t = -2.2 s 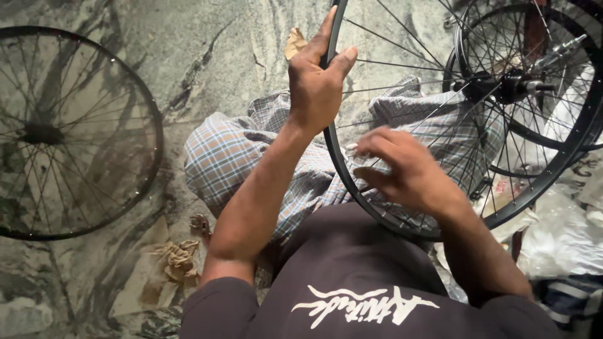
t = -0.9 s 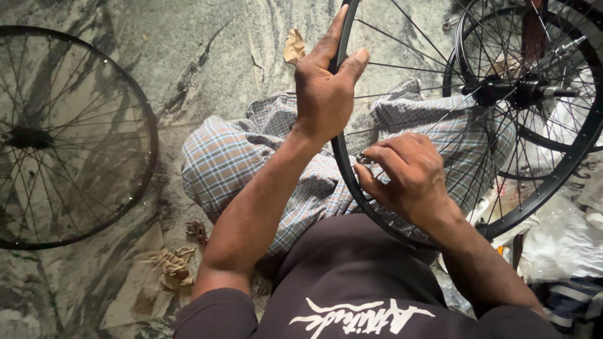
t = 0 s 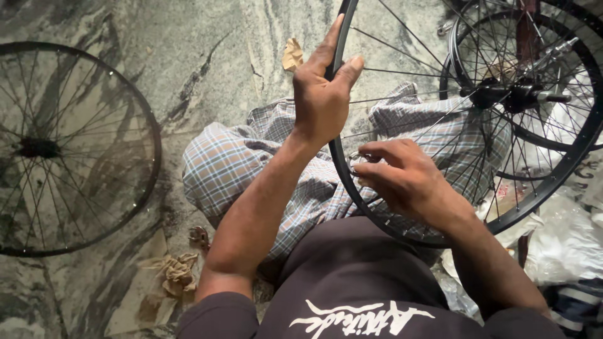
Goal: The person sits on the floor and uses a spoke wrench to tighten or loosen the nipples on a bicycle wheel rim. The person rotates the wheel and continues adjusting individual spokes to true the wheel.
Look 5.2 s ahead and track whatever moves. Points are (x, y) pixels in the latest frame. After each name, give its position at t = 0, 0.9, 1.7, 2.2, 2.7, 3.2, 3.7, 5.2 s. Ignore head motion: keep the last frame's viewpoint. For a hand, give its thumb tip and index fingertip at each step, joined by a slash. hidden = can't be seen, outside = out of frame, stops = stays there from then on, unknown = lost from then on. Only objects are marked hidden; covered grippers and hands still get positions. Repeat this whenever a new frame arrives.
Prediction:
black spoked bicycle wheel: (490, 96) (489, 89) (485, 92) (483, 93) (481, 94) (482, 92) (487, 95) (479, 91)
small round metal spoke wrench: (363, 161) (363, 163) (363, 177) (343, 159) (345, 159) (345, 159) (344, 161) (350, 157)
left hand: (359, 58)/(337, 11) (354, 57)/(333, 10) (347, 47)/(326, 4) (339, 56)/(325, 16) stops
right hand: (364, 183)/(360, 170) (367, 163)/(358, 139) (365, 199)/(365, 187) (354, 167)/(349, 157) (346, 180)/(343, 169) (358, 162)/(341, 137) (343, 172)/(340, 146) (346, 167)/(358, 159)

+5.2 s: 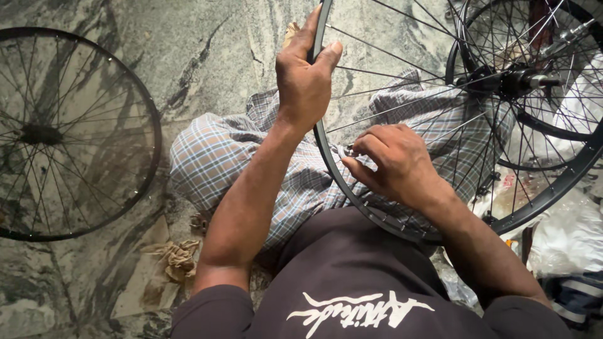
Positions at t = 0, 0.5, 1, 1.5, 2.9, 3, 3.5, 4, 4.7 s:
small round metal spoke wrench: (351, 152) (349, 153) (344, 156) (347, 155) (357, 156) (343, 162) (338, 163) (346, 169) (346, 168)
right hand: (347, 162)/(359, 153) (346, 163)/(358, 155) (350, 162)/(348, 153) (345, 172)/(342, 144) (359, 160)/(357, 153) (349, 166)/(343, 155) (354, 169)/(347, 156) (350, 186)/(346, 175) (351, 185)/(350, 179)

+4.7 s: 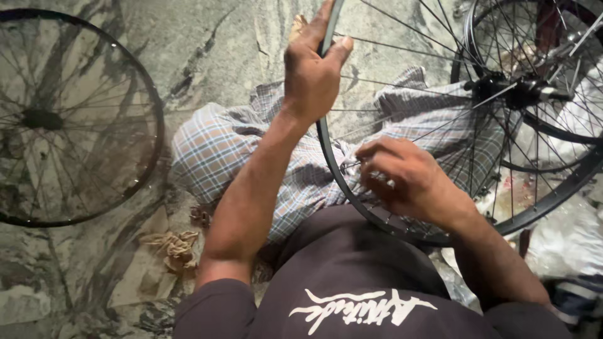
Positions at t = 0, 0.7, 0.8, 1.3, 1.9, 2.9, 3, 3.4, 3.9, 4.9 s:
left hand: (348, 39)/outside (347, 42)/outside (352, 37)/outside (348, 35)/outside (357, 35)/outside (361, 36)/outside (360, 38)/outside (357, 36)/outside stops
right hand: (357, 183)/(357, 176) (356, 165)/(352, 150) (361, 161)/(356, 151) (357, 183)/(350, 165) (361, 169)/(368, 158) (368, 171)/(360, 160) (364, 170)/(358, 156) (357, 159)/(352, 151) (358, 177)/(346, 152) (357, 166)/(366, 155)

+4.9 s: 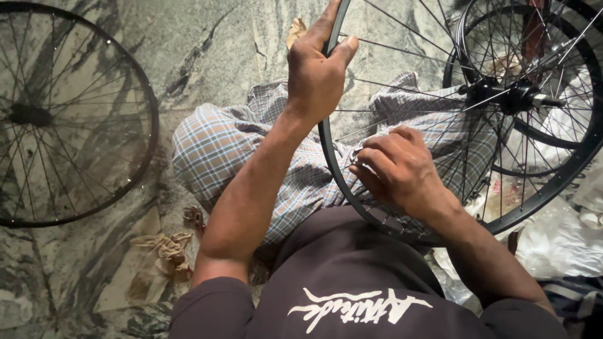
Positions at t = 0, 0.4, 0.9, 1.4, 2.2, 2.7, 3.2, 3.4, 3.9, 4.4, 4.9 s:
small round metal spoke wrench: (356, 159) (353, 162) (351, 162) (351, 163) (361, 179) (359, 184) (344, 165) (346, 167) (344, 170) (355, 173) (348, 175)
right hand: (355, 169)/(363, 158) (347, 171)/(357, 161) (350, 169)/(357, 162) (355, 170)/(352, 154) (364, 199)/(359, 190) (372, 210)/(366, 196) (358, 175)/(348, 165) (351, 167)/(340, 148) (356, 173)/(353, 163) (354, 197)/(355, 182) (358, 168)/(353, 155)

